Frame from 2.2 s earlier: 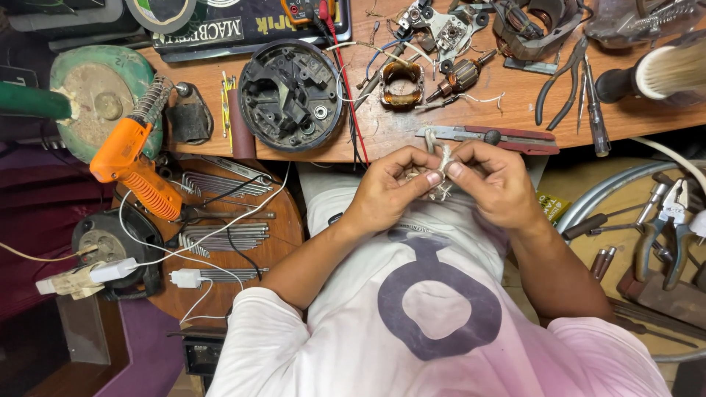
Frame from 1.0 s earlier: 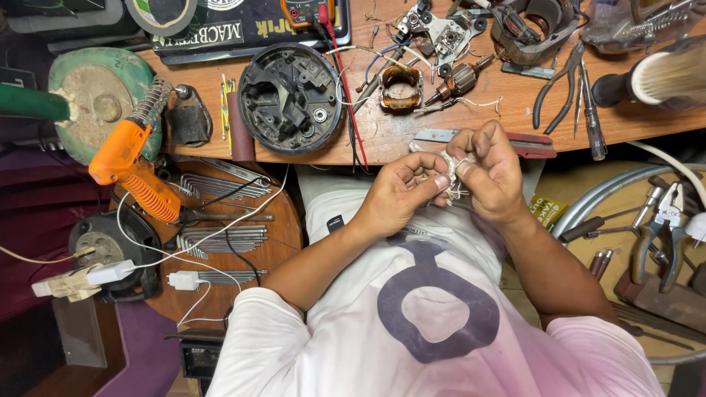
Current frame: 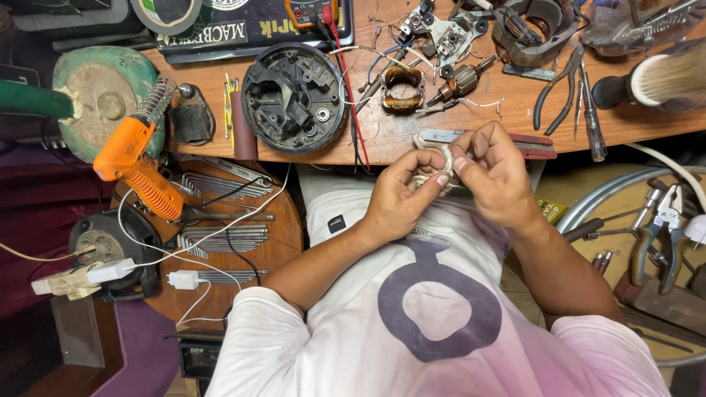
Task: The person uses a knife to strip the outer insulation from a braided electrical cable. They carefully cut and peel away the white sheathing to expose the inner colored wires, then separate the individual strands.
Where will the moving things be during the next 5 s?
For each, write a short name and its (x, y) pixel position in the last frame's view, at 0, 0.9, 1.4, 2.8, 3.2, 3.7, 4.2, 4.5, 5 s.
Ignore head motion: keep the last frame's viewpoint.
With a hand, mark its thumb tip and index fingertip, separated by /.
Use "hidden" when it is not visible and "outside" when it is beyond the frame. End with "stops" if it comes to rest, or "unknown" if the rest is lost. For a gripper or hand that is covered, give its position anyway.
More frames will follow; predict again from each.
white braided cable with colored wires: (441, 165) (439, 172) (445, 177) (439, 171) (446, 153) (459, 138) (469, 150) (469, 168) (443, 183)
left hand: (448, 176)/(447, 164) (437, 162)/(442, 162) (439, 165)/(445, 164) (433, 161)/(441, 160) (443, 146)/(448, 143) (456, 136)/(451, 135) (468, 153)/(465, 153) (467, 174)/(464, 167) (441, 179)/(442, 173)
right hand: (459, 160)/(478, 157) (462, 159)/(479, 159) (458, 170)/(472, 152) (462, 161)/(484, 155) (460, 141)/(479, 130) (470, 144)/(486, 122) (482, 141)/(501, 122) (483, 157)/(512, 146) (469, 181)/(487, 172)

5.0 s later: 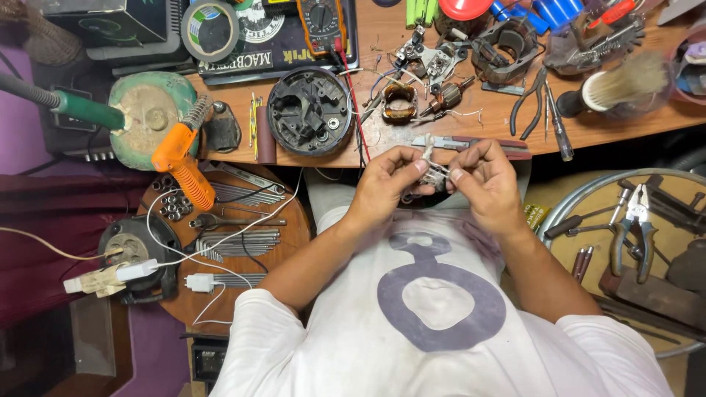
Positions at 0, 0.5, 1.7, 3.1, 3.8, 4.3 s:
red-handled knife: (471, 144) (471, 144) (471, 144) (471, 144) (465, 146) (484, 160)
left hand: (427, 164)/(429, 161) (428, 172)/(430, 166) (436, 184)/(436, 172) (432, 178)/(432, 166) (413, 170)/(418, 167) (420, 173)/(425, 163)
right hand: (454, 170)/(468, 161) (442, 163)/(457, 153) (451, 166)/(465, 152) (440, 169)/(454, 161) (461, 159)/(460, 138) (484, 166)/(468, 135)

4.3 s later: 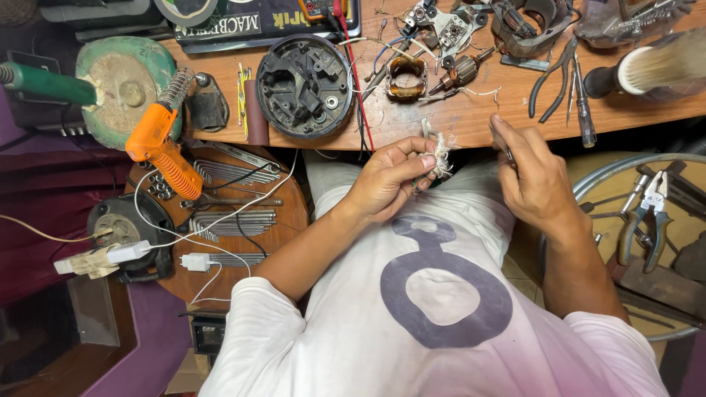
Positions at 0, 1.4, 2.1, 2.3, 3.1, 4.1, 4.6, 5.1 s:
white braided cable with colored wires: (438, 157) (430, 156) (422, 155) (419, 156) (446, 164) (445, 169) (449, 165) (445, 163)
red-handled knife: (505, 150) (473, 167) (481, 172) (467, 177) (489, 156) (488, 161) (489, 173) (493, 173)
left hand: (432, 163)/(437, 150) (431, 160)/(432, 147) (421, 160)/(421, 147) (416, 162)/(424, 154) (444, 176)/(447, 162) (432, 159)/(435, 163) (458, 180)/(460, 169) (450, 182)/(451, 171)
right hand: (504, 155)/(489, 120) (461, 169)/(469, 132) (464, 178)/(470, 134) (457, 184)/(457, 144) (454, 155)/(457, 155) (455, 173)/(463, 147) (450, 177)/(467, 154) (450, 165)/(453, 155)

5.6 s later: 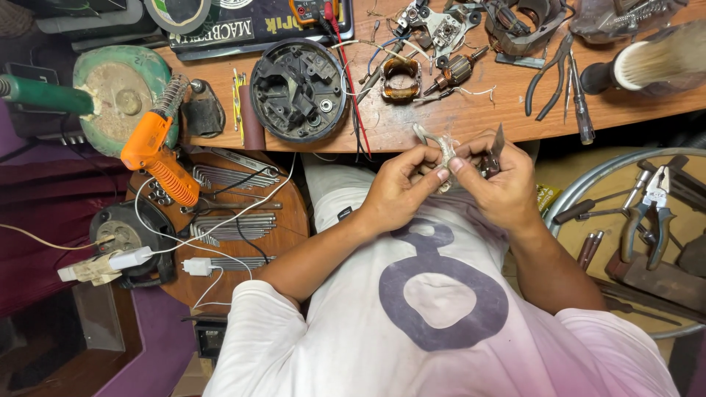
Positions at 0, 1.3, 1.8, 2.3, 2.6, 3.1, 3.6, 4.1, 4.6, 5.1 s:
white braided cable with colored wires: (445, 158) (431, 197) (428, 244) (454, 188) (450, 189) (443, 181) (448, 155) (445, 158) (463, 191) (461, 211)
red-handled knife: (491, 163) (461, 193) (451, 228) (493, 175) (506, 182) (530, 142) (501, 164) (543, 165) (504, 184) (506, 202)
left hand: (447, 173)/(448, 166) (425, 200)/(412, 190) (424, 245)/(411, 240) (443, 179)/(450, 175) (442, 173)/(449, 168) (438, 190)/(434, 168) (438, 174)/(433, 151) (429, 168)/(441, 144) (461, 212)/(462, 202) (433, 203)/(427, 202)
right hand: (454, 159)/(459, 155) (440, 197)/(438, 194) (423, 229)/(425, 227) (473, 163)/(465, 163) (476, 174)/(472, 164) (491, 145)/(505, 121) (461, 160)/(471, 159) (508, 154)/(512, 145) (463, 182)/(463, 183) (478, 196)/(478, 199)

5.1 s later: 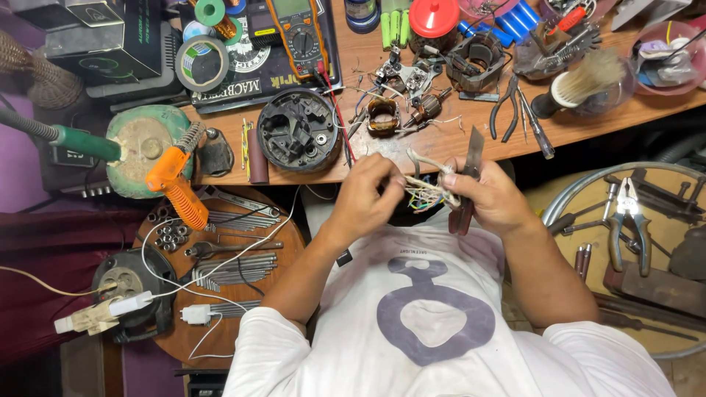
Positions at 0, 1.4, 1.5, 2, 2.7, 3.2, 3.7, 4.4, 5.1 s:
white braided cable with colored wires: (430, 190) (429, 169) (431, 172) (424, 175) (416, 174) (417, 181) (416, 176) (427, 181) (421, 183)
red-handled knife: (468, 181) (464, 160) (461, 162) (464, 159) (470, 160) (456, 167) (457, 166) (446, 166) (457, 165)
left hand: (404, 180)/(400, 182) (425, 181)/(428, 172) (427, 186)/(430, 179) (414, 164)/(413, 152) (411, 155)/(411, 165) (417, 161)/(414, 175) (414, 163)/(418, 169) (427, 194)/(431, 191) (419, 187)/(422, 172)
right hand: (444, 178)/(445, 183) (436, 163)/(443, 145) (437, 150)/(438, 142) (432, 160)/(445, 149) (441, 163)/(450, 154) (428, 177)/(435, 164) (430, 170)/(436, 156) (421, 155)/(425, 169) (457, 138)/(437, 145)

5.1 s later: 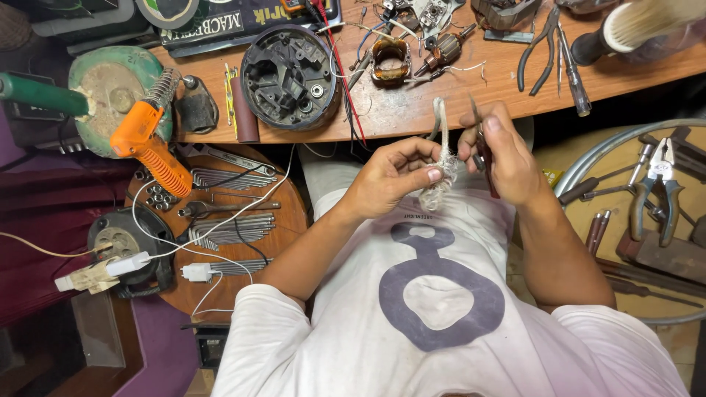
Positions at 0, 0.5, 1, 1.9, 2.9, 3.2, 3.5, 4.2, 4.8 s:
white braided cable with colored wires: (442, 171) (440, 156) (439, 158) (443, 167) (440, 168) (433, 167) (435, 163) stops
red-handled knife: (484, 150) (466, 170) (467, 171) (462, 169) (457, 169) (453, 175) (453, 173) (444, 169) (447, 167)
left hand: (440, 175)/(443, 158) (441, 176)/(440, 121) (440, 176)/(436, 117) (442, 183)/(433, 126) (442, 183)/(433, 129) (432, 180)/(423, 129) stops
right hand: (489, 119)/(463, 123) (457, 172)/(453, 130) (458, 174)/(450, 138) (461, 163)/(448, 152) (456, 158)/(443, 145) (453, 173)/(443, 144) (447, 171)/(438, 140) (437, 167)/(433, 147) (443, 168)/(433, 138)

